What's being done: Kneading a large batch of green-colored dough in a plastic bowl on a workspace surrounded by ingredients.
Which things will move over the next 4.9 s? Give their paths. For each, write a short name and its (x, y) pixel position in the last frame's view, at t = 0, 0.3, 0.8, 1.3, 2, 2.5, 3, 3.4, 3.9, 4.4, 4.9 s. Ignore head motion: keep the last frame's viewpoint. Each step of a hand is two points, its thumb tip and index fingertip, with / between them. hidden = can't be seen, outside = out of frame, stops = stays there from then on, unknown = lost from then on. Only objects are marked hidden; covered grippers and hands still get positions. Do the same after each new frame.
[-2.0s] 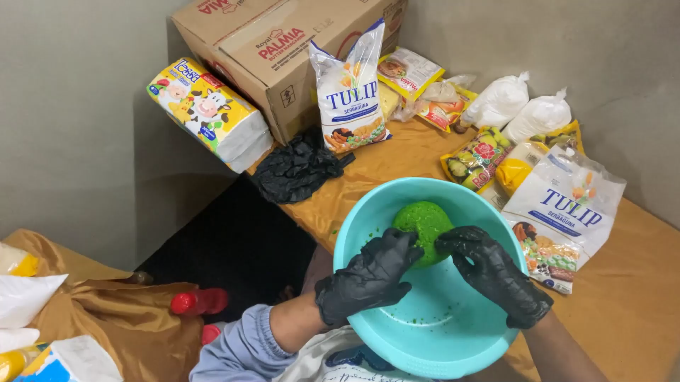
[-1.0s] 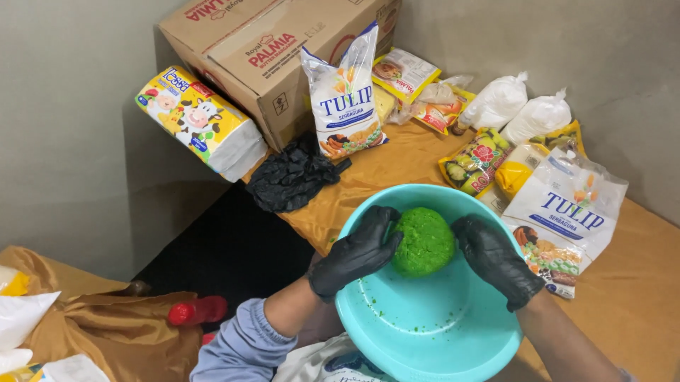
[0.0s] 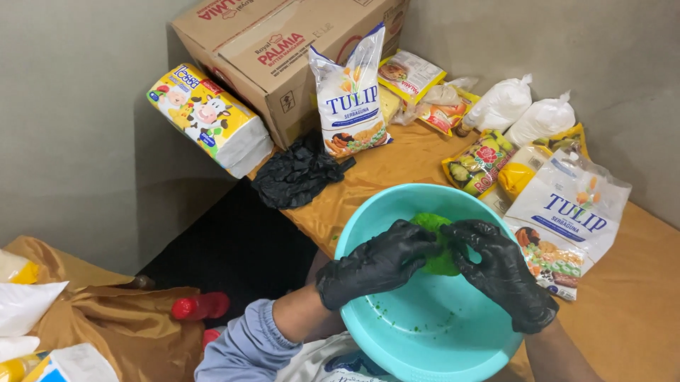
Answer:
green dough: (438, 243) (436, 241) (431, 241) (440, 240) (427, 235) (429, 243) (423, 240) (423, 241) (424, 248) (428, 255) (427, 260)
left hand: (425, 262)/(440, 252) (431, 257)/(433, 230) (425, 249)/(423, 216) (419, 243)/(409, 224) (417, 260)/(425, 241) (412, 248)/(424, 226) (415, 250)/(419, 221) (391, 233)/(396, 223) (411, 250)/(401, 216) (430, 254)/(396, 244) (419, 260)/(406, 242)
right hand: (449, 248)/(446, 232) (453, 242)/(440, 238) (447, 252)/(440, 233) (451, 241)/(464, 212) (451, 264)/(443, 259) (447, 270)/(429, 255) (431, 257)/(424, 217) (433, 254)/(431, 223) (452, 246)/(450, 229) (434, 252)/(450, 232) (432, 268)/(453, 236)

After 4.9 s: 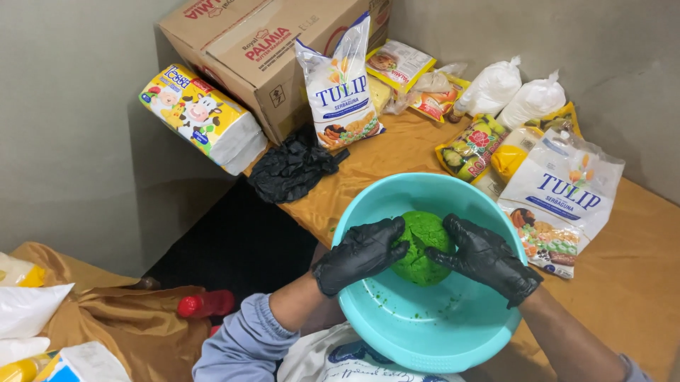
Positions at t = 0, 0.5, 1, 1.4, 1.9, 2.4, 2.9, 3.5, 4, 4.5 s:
green dough: (422, 247) (428, 234) (426, 233) (415, 236) (413, 242) (423, 237) stops
left hand: (413, 246)/(401, 230) (413, 242)/(400, 205) (381, 222)/(394, 219) (417, 257)/(423, 232) (403, 242)/(396, 219) (415, 264)/(410, 215) (413, 263)/(418, 241) (404, 194)/(393, 203) (406, 253)/(414, 228) (404, 266)/(411, 234)
right hand: (427, 254)/(447, 222) (438, 257)/(452, 200) (453, 250)/(450, 238) (422, 286)/(410, 276) (434, 276)/(424, 264) (446, 282)/(429, 261) (447, 253)/(435, 244) (455, 235)/(450, 208) (444, 257)/(437, 249) (432, 277)/(421, 263)

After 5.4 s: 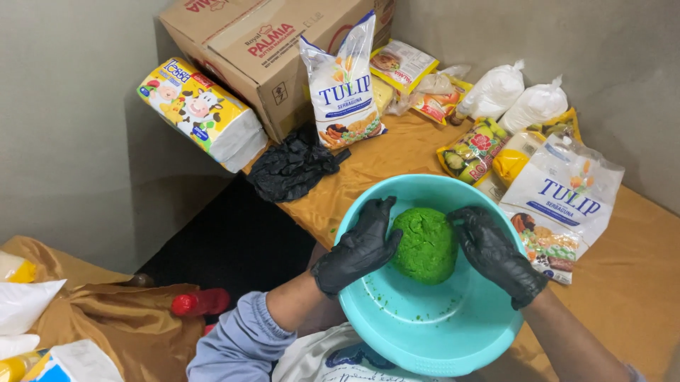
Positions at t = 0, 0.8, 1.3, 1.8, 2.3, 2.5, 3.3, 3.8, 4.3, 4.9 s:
green dough: (424, 245) (428, 222) (435, 229) (435, 232) (435, 231) (435, 231) (427, 226) (428, 239) stops
left hand: (402, 235)/(397, 203) (411, 237)/(402, 217) (426, 252)/(428, 217) (418, 247)/(430, 221) (430, 248)/(419, 230) (427, 247)/(420, 224) (416, 248)/(418, 209) (425, 262)/(427, 222) (411, 264)/(426, 236) (411, 229)/(399, 212)
right hand: (452, 231)/(445, 213) (445, 240)/(454, 213) (440, 252)/(447, 222) (444, 251)/(445, 230) (438, 250)/(446, 225) (442, 249)/(449, 225) (445, 253)/(459, 225) (443, 269)/(446, 237) (451, 265)/(446, 259) (450, 235)/(449, 208)

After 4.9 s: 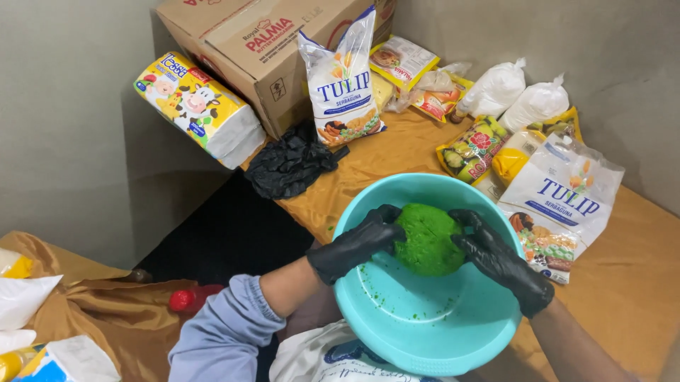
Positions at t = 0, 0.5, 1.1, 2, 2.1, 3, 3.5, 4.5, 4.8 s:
green dough: (428, 240) (422, 241) (424, 243) (427, 242) (425, 241) (429, 247) (429, 247) (421, 249) (416, 251)
left hand: (411, 231)/(399, 214) (407, 248)/(412, 232) (431, 254)/(417, 220) (413, 282)/(413, 240) (421, 264)/(412, 237) (406, 266)/(411, 228) (418, 289)/(423, 249) (415, 288)/(411, 266) (399, 296)/(399, 277)
right hand: (450, 237)/(450, 210) (447, 255)/(442, 250) (441, 269)/(432, 235) (433, 281)/(426, 231) (431, 278)/(425, 232) (450, 283)/(449, 261) (426, 287)/(437, 248) (431, 267)/(430, 244) (438, 266)/(429, 242)

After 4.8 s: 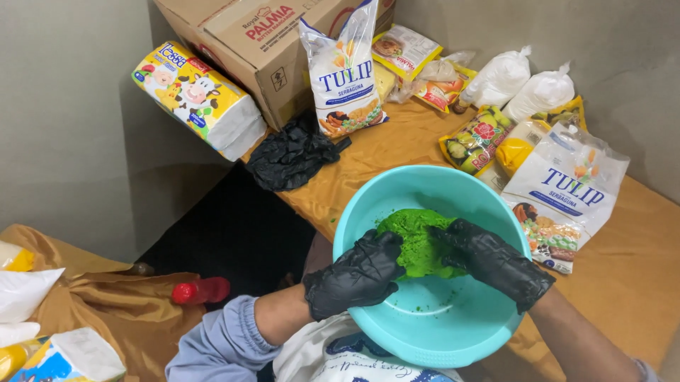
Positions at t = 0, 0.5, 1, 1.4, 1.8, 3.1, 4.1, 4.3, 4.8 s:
left hand: (401, 288)/(401, 269) (417, 250)/(410, 197) (413, 227)/(409, 195) (416, 221)/(419, 194) (411, 221)/(404, 193) (400, 223)/(399, 216) (399, 295)/(426, 237) (407, 290)/(430, 236) (412, 296)/(426, 255)
right hand: (441, 258)/(432, 234) (431, 228)/(427, 197) (424, 216)/(421, 196) (440, 207)/(434, 191) (434, 220)/(436, 189) (433, 293)/(405, 270) (437, 233)/(430, 195) (431, 220)/(428, 190) (415, 205)/(416, 189)

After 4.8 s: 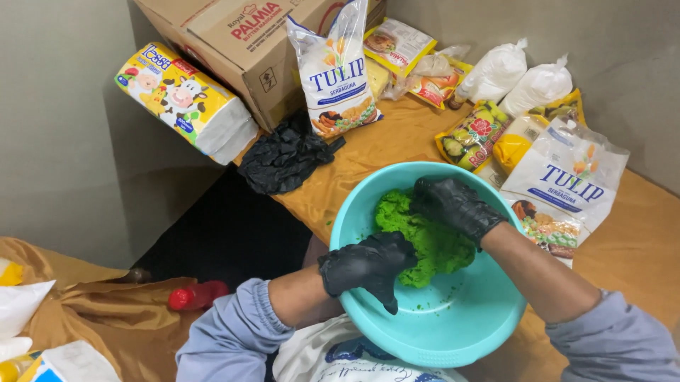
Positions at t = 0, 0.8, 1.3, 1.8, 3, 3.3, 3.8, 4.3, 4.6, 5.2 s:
left hand: (409, 299)/(423, 257) (406, 272)/(403, 241) (404, 267)/(410, 228) (397, 239)/(403, 226) (400, 283)/(404, 253) (404, 284)/(390, 263) (403, 297)/(402, 253) (395, 243)/(390, 207) (397, 276)/(393, 255) (391, 290)/(383, 266)
right hand: (411, 205)/(411, 189) (420, 208)/(420, 185) (435, 249)/(434, 241) (453, 265)/(454, 271) (427, 251)/(415, 243) (425, 249)/(417, 238) (420, 256)/(413, 253) (435, 216)/(422, 206) (459, 250)/(453, 234) (430, 281)/(419, 261)

